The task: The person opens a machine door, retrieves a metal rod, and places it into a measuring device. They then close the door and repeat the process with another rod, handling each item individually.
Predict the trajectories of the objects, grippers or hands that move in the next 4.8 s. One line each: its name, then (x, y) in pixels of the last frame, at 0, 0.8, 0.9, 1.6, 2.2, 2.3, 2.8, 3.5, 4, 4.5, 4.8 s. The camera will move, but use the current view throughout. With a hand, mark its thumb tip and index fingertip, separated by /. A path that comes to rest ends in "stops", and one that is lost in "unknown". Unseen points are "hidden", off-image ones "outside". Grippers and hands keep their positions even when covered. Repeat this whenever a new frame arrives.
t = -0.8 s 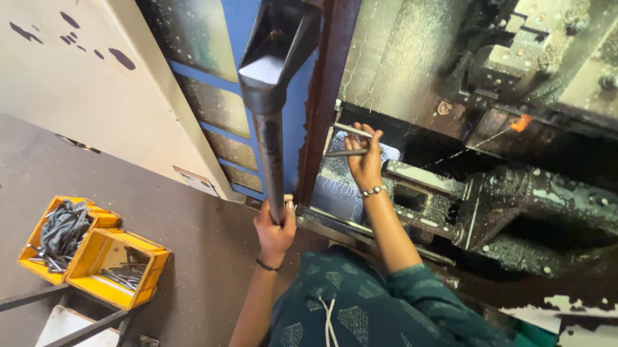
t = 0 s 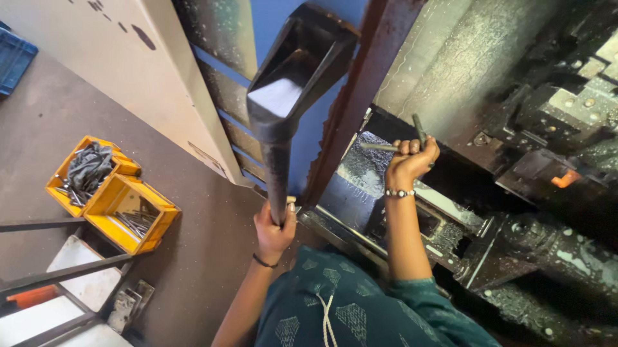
blue sliding machine door: (266, 106) (270, 108) (270, 110) (272, 113) (250, 185) (246, 199) (289, 213) (381, 304) outside outside outside
shiny machined metal rod: (420, 133) (345, 173) (345, 174) hidden hidden hidden hidden hidden outside outside outside
dull metal rod blank: (381, 147) (360, 137) (365, 137) (368, 136) (368, 136) (368, 136) hidden hidden hidden hidden hidden
left hand: (292, 206)/(288, 200) (289, 203)/(286, 198) (289, 204)/(286, 199) (290, 204)/(289, 200) (298, 197)/(293, 194) (298, 197)/(294, 191) (291, 174)/(285, 164) (383, 232)/(375, 216) (459, 340)/(458, 319) outside outside
right hand: (435, 141)/(426, 140) (369, 126)/(364, 141) (376, 131)/(370, 143) (351, 160)/(387, 138) (408, 256)/(417, 237) (432, 299)/(437, 284) outside outside outside outside outside

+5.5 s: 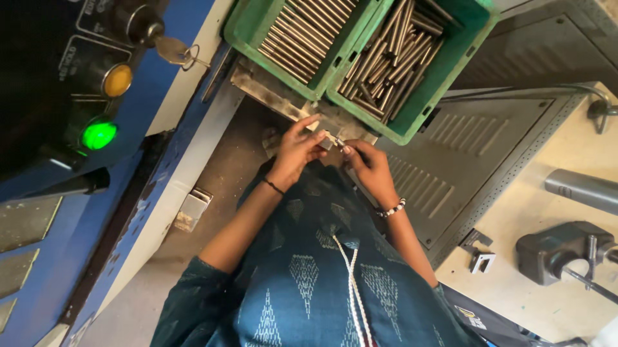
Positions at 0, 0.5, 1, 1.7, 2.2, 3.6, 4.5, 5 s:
shiny machined metal rod: (343, 147) (358, 153) (363, 164) (400, 210) (436, 270) (592, 301) (607, 290) (606, 288)
polished steel rod: (591, 283) (591, 283) (591, 283) (591, 283) (591, 283) (466, 219) (463, 205) (478, 225)
small flat metal gauge: (323, 138) (349, 144) (362, 153) (321, 111) hidden hidden hidden hidden
dark U-shaped snap gauge: (475, 240) (475, 240) (475, 240) (475, 240) (475, 240) (475, 240) (466, 220) (482, 244)
left hand: (320, 136)/(319, 120) (342, 139)/(351, 124) (353, 152)/(366, 136) (326, 117)/(318, 87) (336, 142)/(319, 107) (474, 245)/(476, 204) (464, 218)/(461, 201) (485, 236)/(490, 228)
right hand: (347, 148)/(342, 148) (359, 159)/(356, 153) (362, 168)/(357, 168) (390, 207)/(393, 204) (437, 265)/(437, 261) (568, 291)/(580, 290) (581, 280)/(598, 283) (582, 277)/(596, 281)

